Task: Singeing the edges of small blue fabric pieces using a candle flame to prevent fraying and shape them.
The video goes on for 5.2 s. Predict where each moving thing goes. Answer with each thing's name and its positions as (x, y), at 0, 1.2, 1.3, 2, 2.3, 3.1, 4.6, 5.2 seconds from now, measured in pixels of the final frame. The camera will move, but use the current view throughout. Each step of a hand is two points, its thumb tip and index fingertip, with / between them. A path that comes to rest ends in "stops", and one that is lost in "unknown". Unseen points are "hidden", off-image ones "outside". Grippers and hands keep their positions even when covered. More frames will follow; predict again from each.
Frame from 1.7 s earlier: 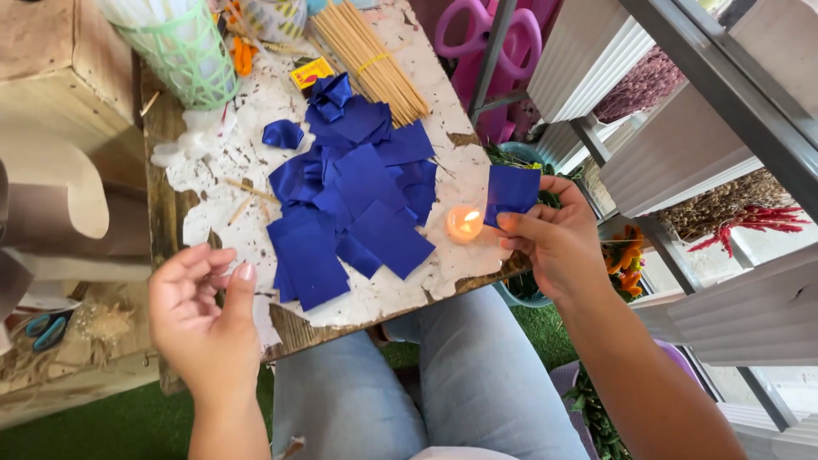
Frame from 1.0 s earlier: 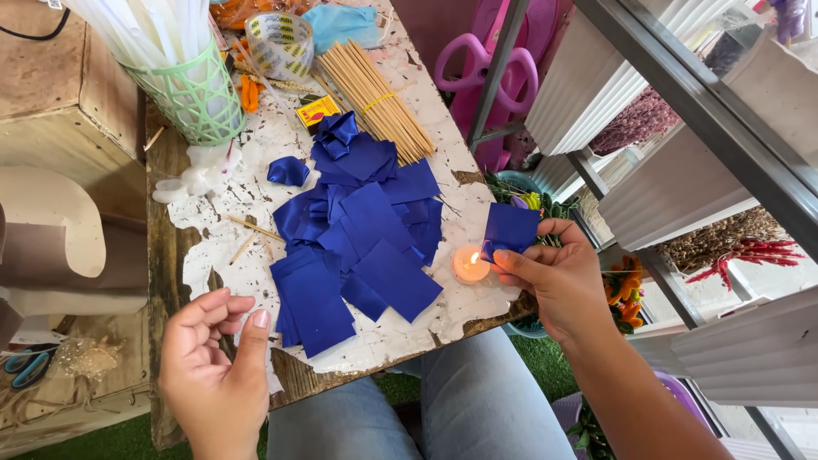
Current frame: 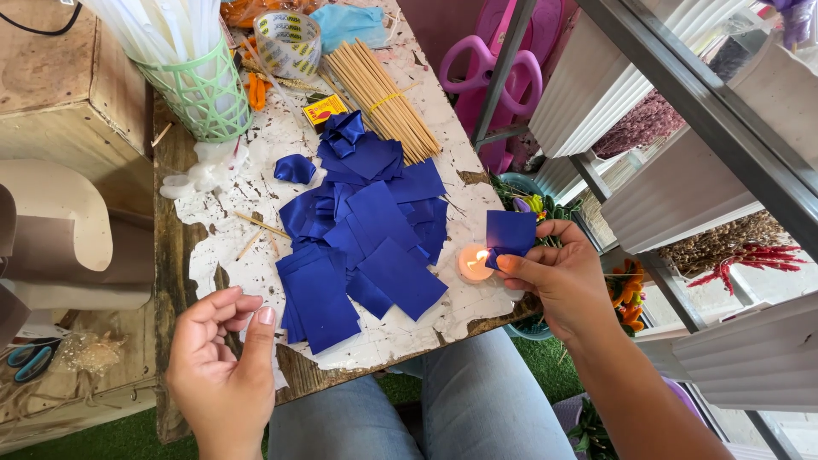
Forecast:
blue satin fabric piece: (510, 236) (550, 252) (568, 305) outside outside outside (528, 286) (504, 268)
left hand: (265, 311)/(238, 293) (250, 320)/(227, 312) (247, 359)/(234, 349) outside outside outside (269, 339)/(242, 321) (243, 331)/(216, 309)
right hand: (503, 260)/(535, 234) (537, 279)/(577, 265) (550, 340)/(601, 315) outside outside/(538, 447) outside/(523, 414) (536, 273)/(586, 238) (512, 256)/(560, 220)

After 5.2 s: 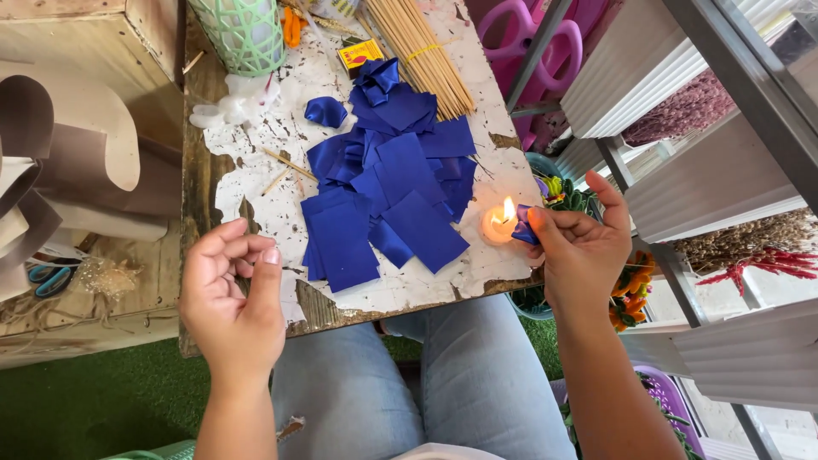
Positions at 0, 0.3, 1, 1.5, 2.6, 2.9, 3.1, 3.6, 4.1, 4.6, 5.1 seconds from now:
blue satin fabric piece: (525, 225) (521, 224) (519, 230) (518, 231) (500, 439) (483, 415) (470, 377) (384, 83) (384, 92) (385, 99) (385, 107)
blue satin fabric piece: (406, 164) (406, 164) (406, 164) (406, 164) (406, 164) (406, 164) (406, 164) (406, 164) (406, 164) (406, 164) (447, 268)
left hand: (269, 250)/(245, 224) (270, 251)/(245, 229) (272, 250)/(253, 228) (272, 249)/(254, 227) (482, 441)/(502, 444) outside/(492, 414) (465, 398)/(456, 370) (378, 80)/(375, 75) (404, 141)/(396, 144) (363, 54)/(371, 58) (450, 220)/(460, 220)
right hand: (536, 212)/(589, 182) (529, 210)/(576, 176) (532, 214)/(571, 179) (527, 215)/(572, 184) (515, 434)/(580, 400) (499, 423)/(556, 391) (512, 413)/(556, 340) (538, 254)/(559, 239) (519, 270)/(542, 257) (540, 265)/(551, 258) (460, 283)/(460, 246)

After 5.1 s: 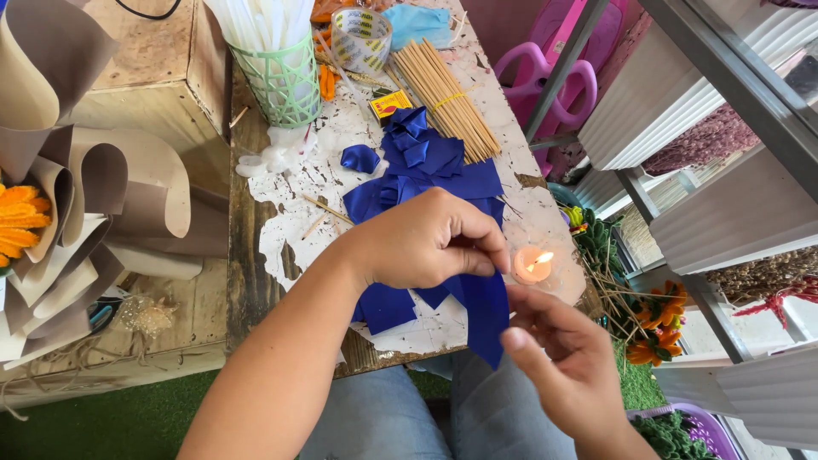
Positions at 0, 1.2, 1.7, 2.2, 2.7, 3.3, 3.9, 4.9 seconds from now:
blue satin fabric piece: (484, 310) (533, 360) (545, 396) (576, 391) (580, 411) (584, 376) (586, 246) (573, 250)
left hand: (496, 270)/(506, 270) (528, 444)/(518, 430) (547, 456)/(544, 450) outside outside (594, 426)/(579, 426) (314, 273)/(305, 264) (333, 277)/(334, 272)
right hand: (506, 331)/(503, 292) (542, 392)/(527, 378) (546, 430)/(547, 373) (574, 428)/(572, 406) outside/(579, 433) (587, 414)/(615, 347) (589, 269)/(629, 239) (565, 275)/(603, 235)

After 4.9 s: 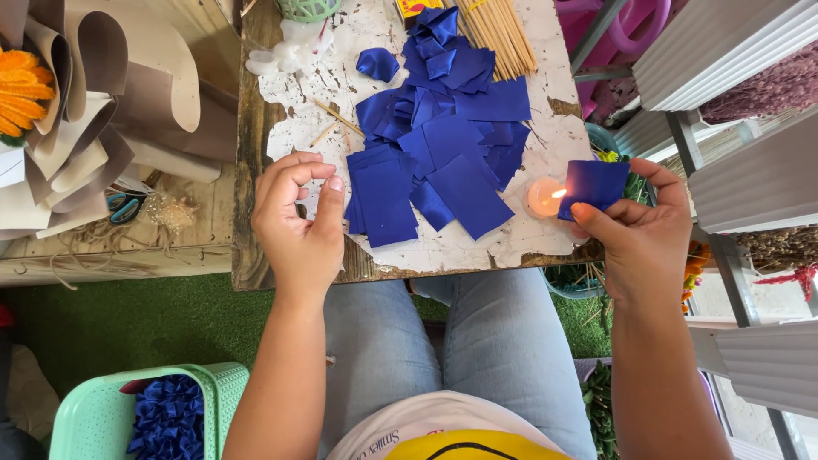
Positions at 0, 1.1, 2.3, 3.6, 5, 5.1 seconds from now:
blue satin fabric piece: (593, 188) (601, 176) (541, 384) (521, 419) (577, 291) (589, 256)
left hand: (332, 181)/(334, 176) (332, 184)/(336, 178) outside/(528, 383) (521, 410)/(525, 403) (408, 267)/(397, 234) (342, 225)/(327, 205)
right hand: (577, 208)/(628, 170) (581, 192)/(641, 170) (530, 419)/(588, 331) (525, 394)/(555, 320) (594, 272)/(663, 246) (606, 240)/(675, 215)

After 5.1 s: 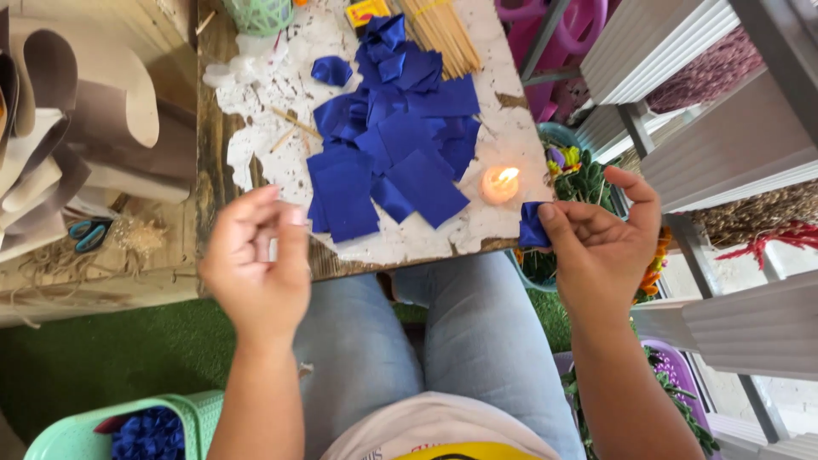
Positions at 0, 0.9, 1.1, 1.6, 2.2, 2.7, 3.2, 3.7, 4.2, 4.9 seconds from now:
blue satin fabric piece: (534, 225) (522, 190) (522, 190) (521, 191) (526, 187) (520, 307) (485, 338) (448, 289) (314, 103) (314, 103)
left hand: (294, 210)/(278, 192) (289, 198)/(292, 191) (289, 198)/(292, 191) (289, 197)/(294, 192) (285, 198)/(290, 191) (456, 349)/(429, 297) (463, 379)/(481, 342) (446, 335)/(420, 272) (296, 131)/(271, 95) (449, 220)/(430, 182)
right hand: (547, 208)/(604, 179) (529, 167)/(580, 146) (527, 167)/(578, 145) (525, 169)/(575, 145) (530, 168)/(584, 146) (537, 306)/(607, 262) (495, 347)/(557, 296) (545, 314)/(546, 269) (521, 349)/(519, 332) unknown

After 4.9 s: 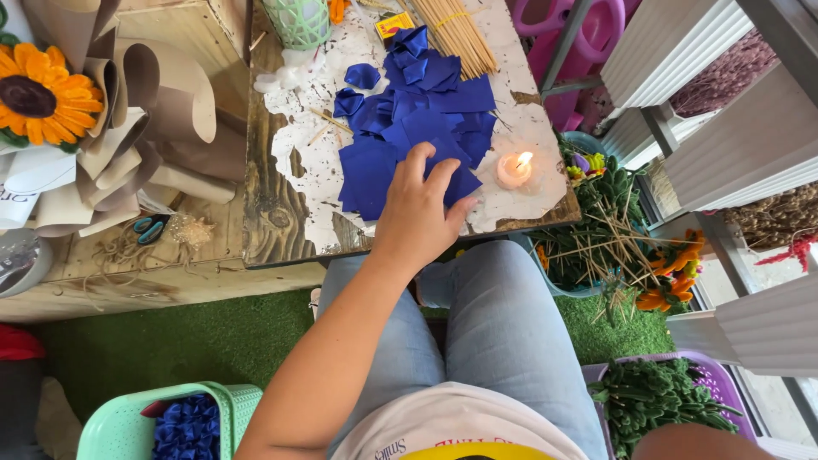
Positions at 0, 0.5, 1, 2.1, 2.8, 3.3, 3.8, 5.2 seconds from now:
blue satin fabric piece: (456, 179) (454, 175) (439, 151) (525, 267) (546, 285) (553, 299) (562, 302) (562, 147)
left hand: (470, 199)/(453, 165) (467, 195)/(452, 167) (448, 183)/(448, 184) (493, 315)/(488, 309) (493, 319)/(517, 325) (522, 338)/(510, 327) (536, 319)/(510, 286) (389, 187)/(365, 160)

